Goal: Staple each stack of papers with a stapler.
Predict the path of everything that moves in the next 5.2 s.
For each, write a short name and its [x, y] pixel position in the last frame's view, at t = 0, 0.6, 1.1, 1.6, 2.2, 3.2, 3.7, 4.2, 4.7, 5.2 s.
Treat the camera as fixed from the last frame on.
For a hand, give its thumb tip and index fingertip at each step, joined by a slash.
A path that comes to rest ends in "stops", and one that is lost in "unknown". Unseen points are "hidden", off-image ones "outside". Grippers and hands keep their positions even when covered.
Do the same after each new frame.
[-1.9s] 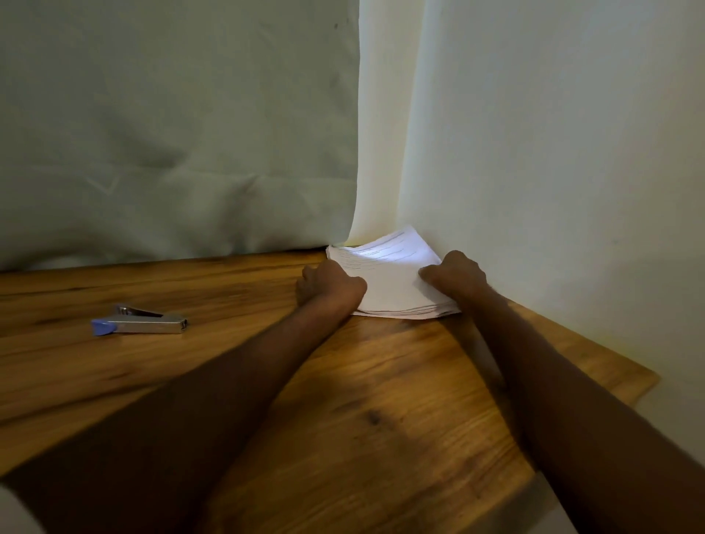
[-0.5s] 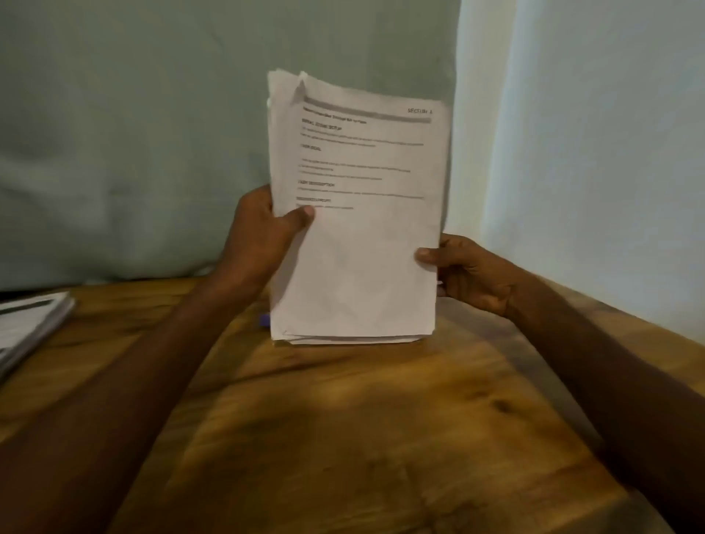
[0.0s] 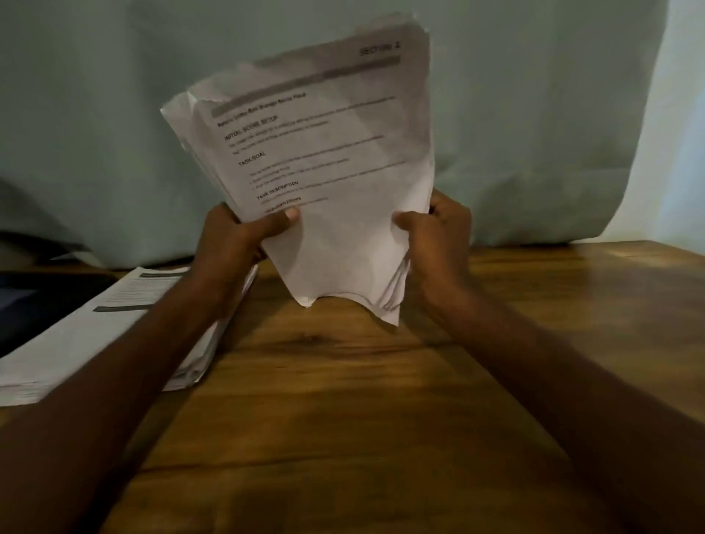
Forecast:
paper stack with gray header stripe: [331, 182] [332, 190] [346, 164] [333, 200] [335, 202] [344, 185] [352, 202] [358, 191] [368, 193] [345, 205]
left hand: [293, 216]/[279, 185] [306, 226]/[295, 198] [312, 218]/[294, 196] [306, 230]/[296, 205] [313, 243]/[299, 235] [306, 243]/[291, 242] [310, 252]/[300, 258] [303, 253]/[289, 251] [268, 209]/[257, 212] [274, 223]/[264, 211]
right hand: [396, 221]/[390, 201] [381, 214]/[380, 187] [382, 211]/[386, 191] [374, 244]/[371, 220] [364, 253]/[361, 240] [364, 252]/[371, 241] [365, 268]/[371, 254] [360, 267]/[368, 245] [370, 249]/[369, 238] [352, 254]/[357, 241]

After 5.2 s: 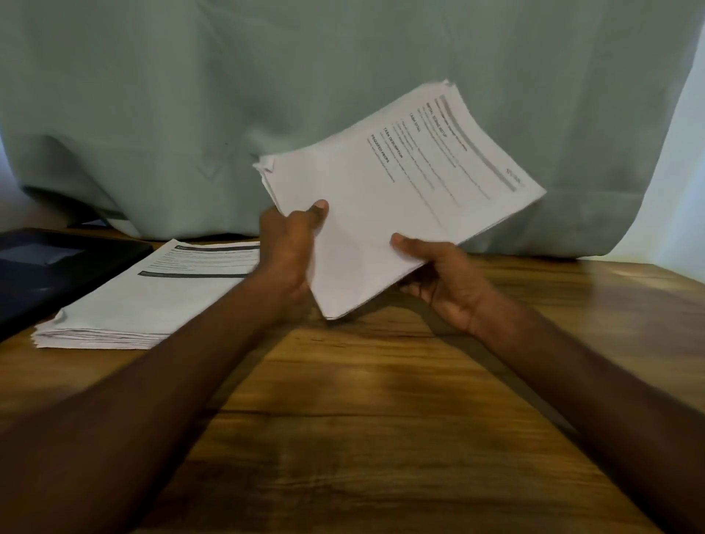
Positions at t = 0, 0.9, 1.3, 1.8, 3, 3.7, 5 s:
paper stack with gray header stripe: [391, 198] [380, 211] [378, 226] [377, 224] [367, 188] [414, 240] [377, 306]
left hand: [324, 208]/[315, 196] [320, 207]/[301, 195] [333, 219]/[317, 211] [328, 244]/[307, 237] [322, 238]/[300, 223] [310, 182]/[345, 210] [336, 248]/[340, 250]
right hand: [394, 243]/[395, 233] [434, 236]/[440, 216] [418, 252]/[422, 231] [412, 271]/[425, 247] [440, 228]/[440, 228] [457, 246]/[449, 228] [404, 264]/[399, 254]

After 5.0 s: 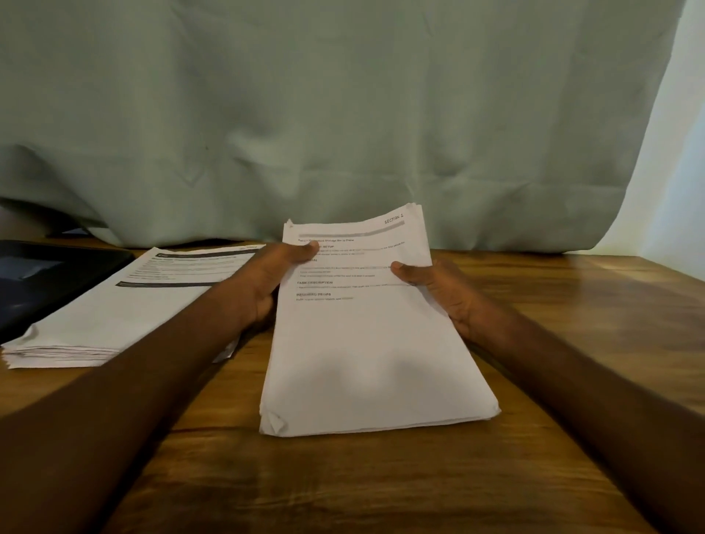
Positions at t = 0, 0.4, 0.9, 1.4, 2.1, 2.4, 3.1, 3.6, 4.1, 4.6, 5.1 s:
paper stack with gray header stripe: [363, 308] [361, 301] [341, 295] [376, 331] [399, 365] [389, 372] [389, 373] [391, 379] stops
metal stapler with blue tip: hidden hidden [444, 280] [475, 222] [424, 253] [408, 266] [431, 246] [432, 261] [419, 276] [410, 285] [406, 283]
left hand: [321, 252]/[325, 254] [319, 243]/[328, 243] [305, 258]/[308, 248] [353, 281]/[349, 266] [379, 291]/[388, 281] [378, 270]/[380, 267] [364, 264]/[365, 273] [372, 279]/[366, 284] [373, 279]/[364, 281] [376, 276]/[371, 275] [381, 272]/[379, 274]
right hand: [390, 266]/[385, 255] [396, 255]/[390, 253] [431, 289]/[436, 278] [458, 220]/[462, 209] [401, 261]/[404, 256] [389, 272]/[394, 266] [405, 250]/[406, 249] [408, 260]/[403, 242] [405, 295]/[395, 261] [392, 299]/[384, 275] [386, 289]/[380, 271]

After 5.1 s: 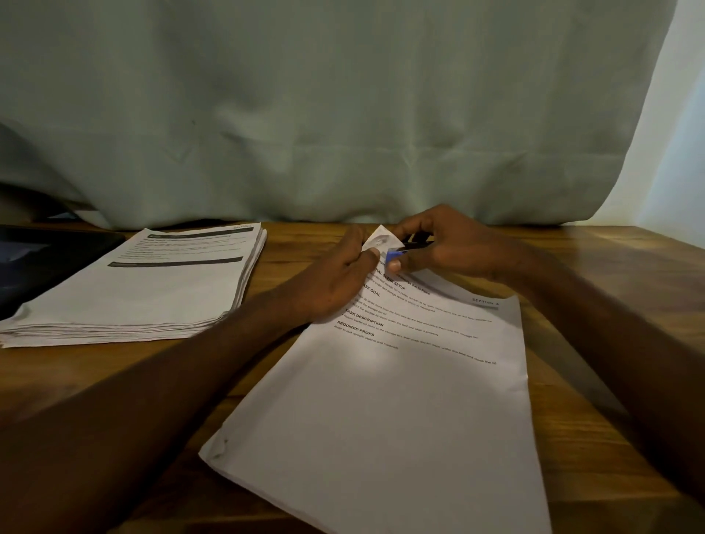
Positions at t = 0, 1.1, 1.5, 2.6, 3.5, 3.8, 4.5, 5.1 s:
paper stack with gray header stripe: [397, 352] [382, 353] [381, 355] [363, 338] [369, 291] [361, 259] [370, 165] [265, 222]
metal stapler with blue tip: [405, 254] [385, 247] [386, 252] [413, 247] hidden hidden hidden [466, 267]
left hand: [380, 244]/[377, 246] [365, 247]/[357, 253] [362, 253]/[356, 257] [342, 236]/[338, 241] [296, 191]/[300, 203] [267, 166]/[296, 185] [338, 216]/[319, 206] [202, 204]/[190, 194]
right hand: [385, 261]/[378, 244] [371, 258]/[372, 238] [369, 264]/[364, 245] [391, 243]/[397, 241] [407, 212]/[417, 224] [403, 231]/[393, 224] [404, 207]/[408, 191] [298, 246]/[307, 216]

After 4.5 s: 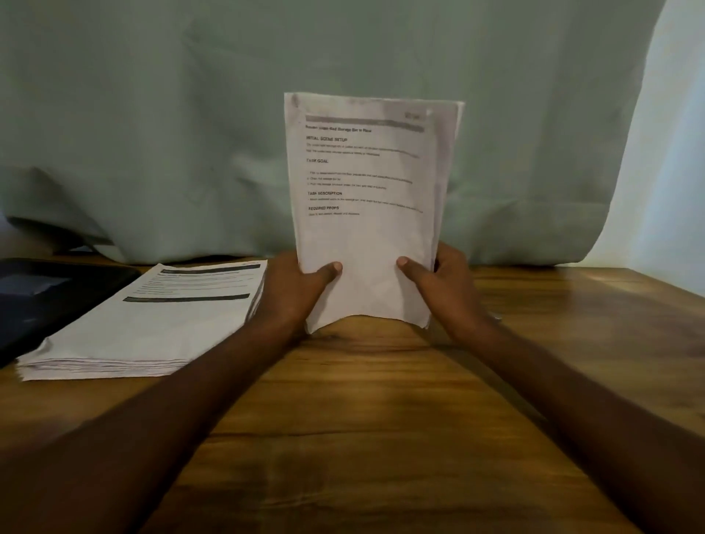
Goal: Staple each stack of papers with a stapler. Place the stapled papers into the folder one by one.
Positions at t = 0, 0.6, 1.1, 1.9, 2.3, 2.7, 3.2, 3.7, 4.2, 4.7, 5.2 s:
paper stack with gray header stripe: [370, 215] [264, 267] [157, 312] [285, 311] [300, 309] stops
paper stack with two black stripes: [160, 319] [160, 319] [144, 373] [276, 371] [254, 380] stops
black zip folder with clear sleeves: [46, 299] [46, 299] [46, 299] [46, 299] [46, 299] outside [21, 331] [86, 322] [7, 311] outside [26, 351]
left hand: [340, 260]/[323, 249] [216, 248]/[206, 237] [120, 309]/[98, 317] [246, 311]/[227, 314] [187, 297]/[177, 279] outside [132, 380]/[108, 363] [149, 384]/[157, 354] outside outside [38, 300]/[17, 313]
right hand: [401, 253]/[405, 238] [302, 288]/[312, 260] [225, 297]/[241, 289] [343, 297]/[355, 290] [219, 278]/[238, 251] [87, 329]/[80, 299] [166, 298]/[178, 283] [201, 242]/[191, 227] [58, 285]/[77, 259] outside/[7, 353] [88, 343]/[136, 315]

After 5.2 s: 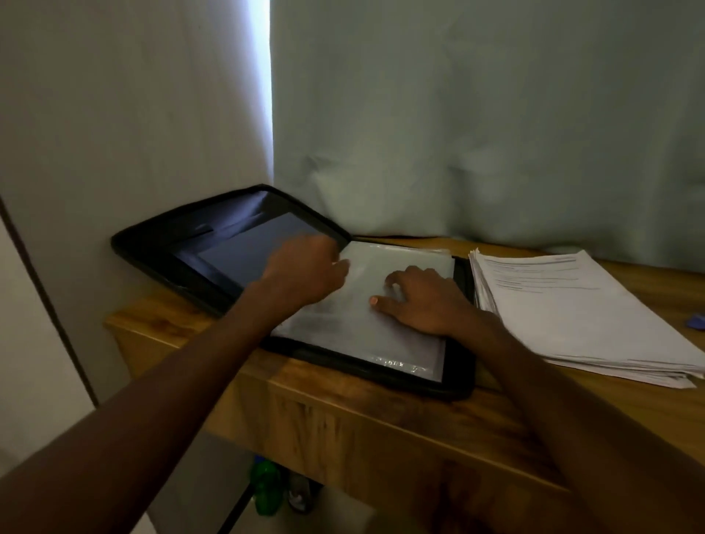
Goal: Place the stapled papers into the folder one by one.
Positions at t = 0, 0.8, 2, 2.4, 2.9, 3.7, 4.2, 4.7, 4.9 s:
paper stack with gray header stripe: [567, 306] [552, 297] [568, 285] [558, 265] [589, 172] [581, 183] [483, 162] [456, 177] [459, 177]
black zip folder with clear sleeves: [314, 292] [308, 288] [308, 288] [308, 288] [308, 288] [307, 296] [318, 307] stops
left hand: [346, 261]/[329, 267] [503, 253]/[465, 268] [493, 245]/[480, 247] [464, 207]/[466, 206] [507, 221]/[504, 213] [375, 237]/[378, 239] [378, 248]/[374, 248] [375, 243]/[377, 246] [378, 236]/[376, 237]
right hand: [370, 296]/[386, 279] [561, 266]/[585, 262] [603, 252]/[605, 234] [578, 230]/[590, 232] [600, 203]/[610, 189] [567, 220]/[565, 223] [480, 189]/[481, 198] [444, 209]/[449, 207] [445, 210]/[450, 207]

